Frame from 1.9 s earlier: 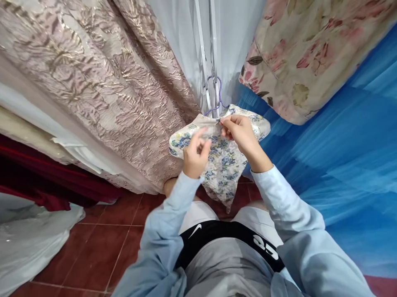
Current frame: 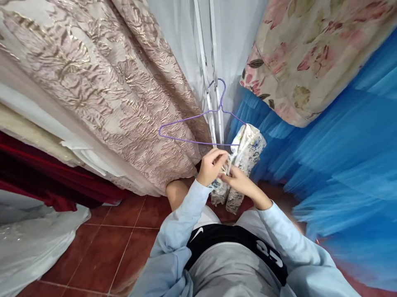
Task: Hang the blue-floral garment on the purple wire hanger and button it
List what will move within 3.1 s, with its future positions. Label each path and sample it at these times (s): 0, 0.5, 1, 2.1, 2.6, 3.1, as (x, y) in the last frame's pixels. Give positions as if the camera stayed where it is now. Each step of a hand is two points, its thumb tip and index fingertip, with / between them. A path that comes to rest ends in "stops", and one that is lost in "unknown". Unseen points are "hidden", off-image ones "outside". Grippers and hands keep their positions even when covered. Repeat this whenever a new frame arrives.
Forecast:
white blue-floral garment: (241, 163) (251, 182) (226, 185) (214, 152) (216, 152) (224, 159)
left hand: (227, 156)/(228, 157) (231, 188)/(225, 191) (182, 184)/(186, 185) unknown
right hand: (218, 176)/(217, 173) (261, 167)/(269, 173) (240, 175)/(243, 180) (230, 134)/(227, 132) (231, 133)/(229, 132) (249, 132)/(254, 142)

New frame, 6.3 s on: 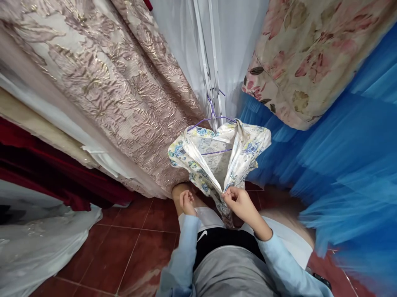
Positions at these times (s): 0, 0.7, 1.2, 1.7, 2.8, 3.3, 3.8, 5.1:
white blue-floral garment: (218, 165) (220, 158) (215, 159) (220, 161) (214, 166) (220, 184) (226, 203) (261, 177)
purple wire hanger: (215, 128) (215, 128) (215, 128) (215, 128) (206, 129) (205, 134) (211, 132) (212, 131)
left hand: (187, 189)/(190, 191) (220, 196)/(220, 202) (227, 193)/(226, 198) (211, 144)/(217, 141) (173, 144)/(166, 145) unknown
right hand: (220, 195)/(227, 201) (220, 195)/(224, 205) (211, 129)/(216, 141) (213, 143)/(218, 151) (197, 156)/(195, 146) (190, 165)/(190, 154) (198, 158)/(194, 151) unknown

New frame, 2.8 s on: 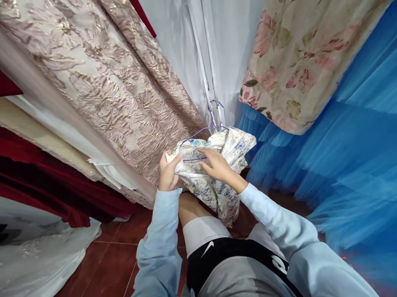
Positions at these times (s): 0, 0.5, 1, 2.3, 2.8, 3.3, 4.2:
white blue-floral garment: (217, 173) (224, 191) (232, 210) (264, 181) (242, 175) (242, 172) (217, 164)
purple wire hanger: (208, 139) (207, 143) (213, 141) (214, 140) (214, 140) (214, 140) (200, 133)
right hand: (201, 164)/(198, 155) (194, 173)/(193, 162) (201, 166)/(198, 159) unknown

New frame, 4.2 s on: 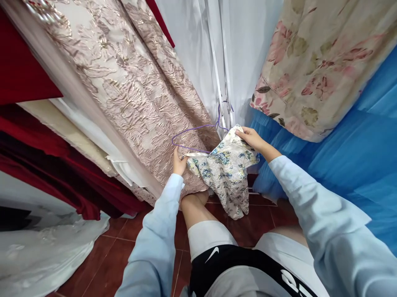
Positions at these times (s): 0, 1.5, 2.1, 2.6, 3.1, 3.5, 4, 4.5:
white blue-floral garment: (226, 167) (222, 164) (224, 162) (223, 164) (226, 165) (223, 163) (224, 164) (236, 165)
purple wire hanger: (211, 136) (214, 131) (214, 130) (215, 131) (215, 130) (215, 130) (215, 131) (220, 134)
left hand: (188, 156)/(179, 145) (174, 143)/(178, 140) (180, 137)/(185, 133) (182, 132)/(185, 129) (186, 135)/(188, 131) (181, 131)/(187, 129) (178, 131)/(182, 126) (191, 141)/(197, 137)
right hand: (234, 132)/(236, 136) (234, 136)/(237, 142) (234, 137)/(238, 143) (232, 137)/(235, 143) (231, 137)/(235, 143) (230, 137)/(234, 143) (231, 137)/(234, 142) (244, 132)/(253, 136)

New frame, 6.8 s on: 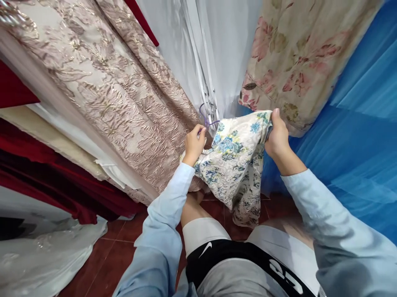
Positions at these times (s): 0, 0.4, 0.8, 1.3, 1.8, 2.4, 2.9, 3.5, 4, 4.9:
white blue-floral garment: (234, 161) (227, 158) (210, 203) (225, 163) (225, 163) (227, 168) (229, 171) (232, 169) (231, 170) (229, 168)
purple wire hanger: (210, 126) (194, 132) (198, 156) (226, 119) (227, 122) (223, 129) (218, 136) stops
left hand: (207, 128)/(208, 131) (193, 130)/(193, 139) (203, 141)/(207, 152) (234, 96)/(233, 109) (234, 98)/(235, 111) unknown
right hand: (281, 110)/(257, 113) (248, 109)/(228, 113) (208, 268)/(185, 217) (213, 274)/(201, 260) (208, 270)/(199, 256) (224, 216)/(221, 212) (241, 184)/(244, 172) (246, 186)/(245, 177) (245, 187)/(243, 180) (233, 197)/(241, 205)

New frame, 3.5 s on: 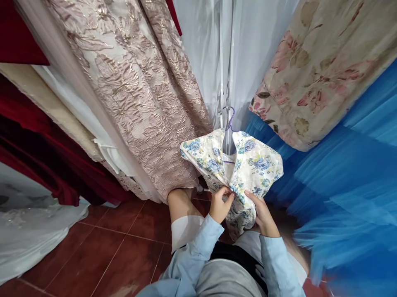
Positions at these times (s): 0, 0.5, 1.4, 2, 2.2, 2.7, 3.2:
white blue-floral garment: (234, 172) (233, 172) (232, 170) (231, 171) (232, 169) (231, 166) (226, 168)
left hand: (234, 193)/(232, 196) (231, 191)/(232, 195) (234, 202)/(229, 212) (233, 210)/(229, 216) (230, 207)/(228, 207) (230, 204)/(228, 206) (230, 204)/(229, 205)
right hand: (246, 190)/(245, 182) (245, 191)/(243, 184) (233, 198)/(239, 208) (233, 204)/(234, 210) (233, 204)/(236, 212) (230, 176)/(232, 184) (230, 138)/(230, 144)

